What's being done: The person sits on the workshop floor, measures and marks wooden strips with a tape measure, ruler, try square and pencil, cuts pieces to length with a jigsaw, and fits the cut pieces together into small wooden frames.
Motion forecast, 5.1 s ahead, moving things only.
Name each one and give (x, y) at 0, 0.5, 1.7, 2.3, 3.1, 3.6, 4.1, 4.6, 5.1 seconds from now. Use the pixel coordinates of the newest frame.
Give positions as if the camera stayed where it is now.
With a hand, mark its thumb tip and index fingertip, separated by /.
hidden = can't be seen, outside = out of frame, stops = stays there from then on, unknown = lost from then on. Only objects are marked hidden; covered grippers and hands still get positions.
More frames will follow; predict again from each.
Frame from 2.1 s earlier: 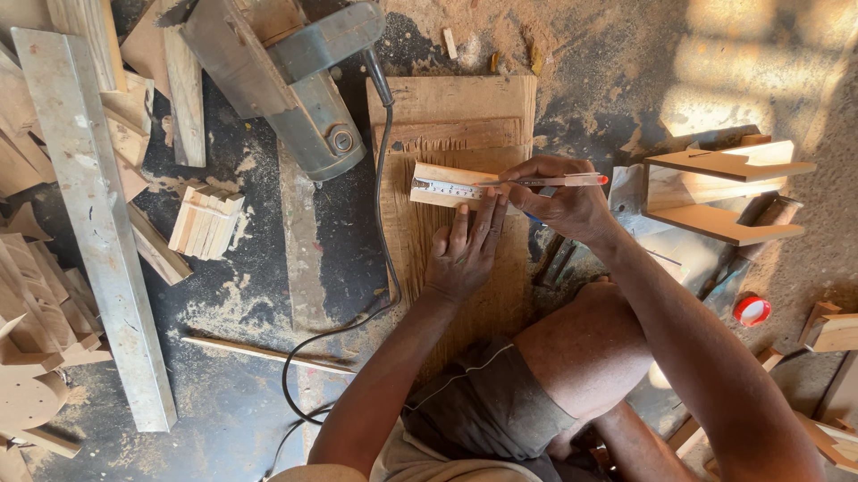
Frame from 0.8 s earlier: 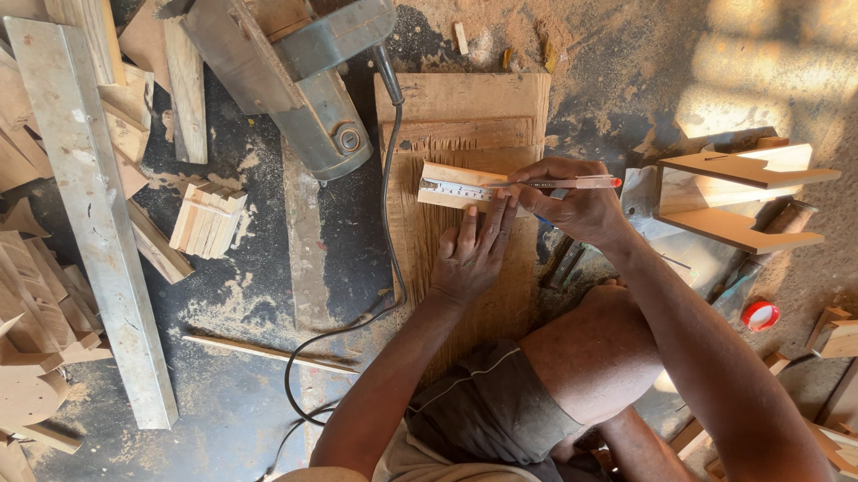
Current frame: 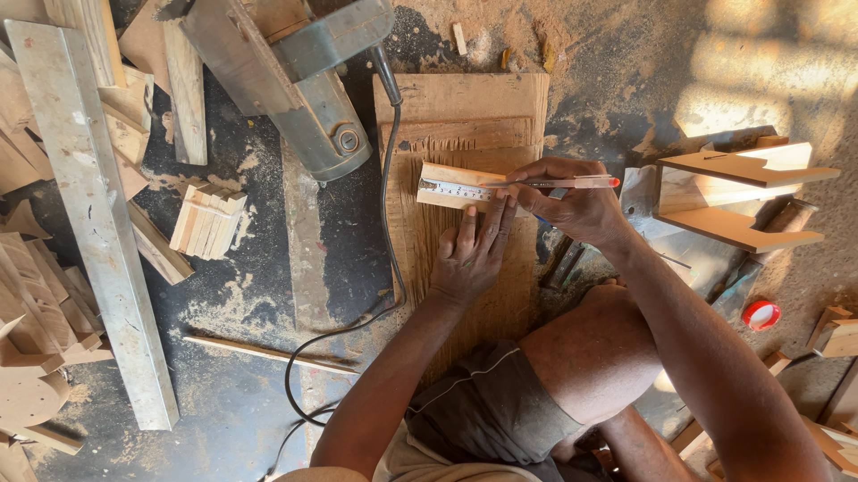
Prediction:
blue tape measure: (475, 193) (471, 191) (480, 194) (480, 195) (479, 195) (479, 196) (541, 211) (525, 248) (481, 283)
pen with red end: (563, 183) (568, 179) (568, 186) (567, 186) (566, 186) (564, 188) (579, 185) (618, 244) (687, 441)
left hand: (486, 229)/(506, 200) (486, 229)/(505, 198) (494, 232)/(510, 201) (495, 232)/(509, 202) (492, 233)/(508, 203) (493, 233)/(508, 204) (492, 229)/(503, 199) (485, 246)/(490, 232) (536, 275)/(526, 259)
right hand: (514, 197)/(516, 180) (516, 191)/(520, 178) (518, 198)/(515, 181) (519, 198)/(514, 180) (515, 200)/(512, 191) (517, 200)/(513, 184) (539, 157)/(529, 149) (603, 217)/(601, 205) (702, 417)/(694, 386)

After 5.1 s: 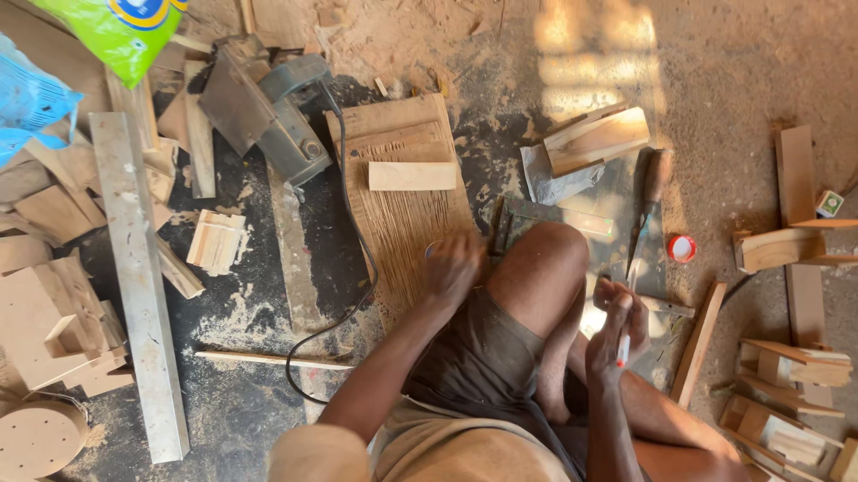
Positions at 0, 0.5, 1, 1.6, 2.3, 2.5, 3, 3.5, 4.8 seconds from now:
pen with red end: (626, 328) (640, 341) (567, 337) (470, 198) (460, 177) (462, 182) stops
metal try square: (528, 214) (533, 211) (492, 177) (436, 159) (420, 139) stops
left hand: (482, 243)/(470, 234) (511, 220)/(501, 204) (456, 215)/(436, 207) (461, 204)/(439, 213) (431, 187)/(436, 195) (430, 185)/(439, 195) (435, 189)/(437, 192) (431, 191)/(436, 193) (428, 194)/(433, 194)
right hand: (626, 300)/(618, 284) (642, 316)/(633, 300) (552, 293)/(558, 268) (467, 239)/(452, 197) (463, 202)/(442, 182) (462, 206)/(446, 187) (465, 208)/(445, 187) (461, 211)/(443, 189) (460, 220)/(444, 193)

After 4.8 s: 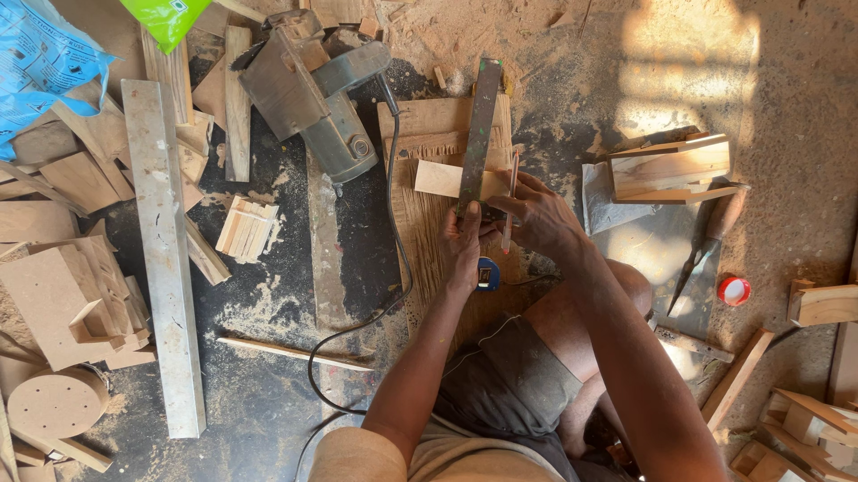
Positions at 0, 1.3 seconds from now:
pen with red end: (511, 201) (590, 185)
left hand: (475, 206)/(478, 203) (491, 222)/(499, 175)
right hand: (502, 234)/(490, 204) (571, 161)/(556, 153)

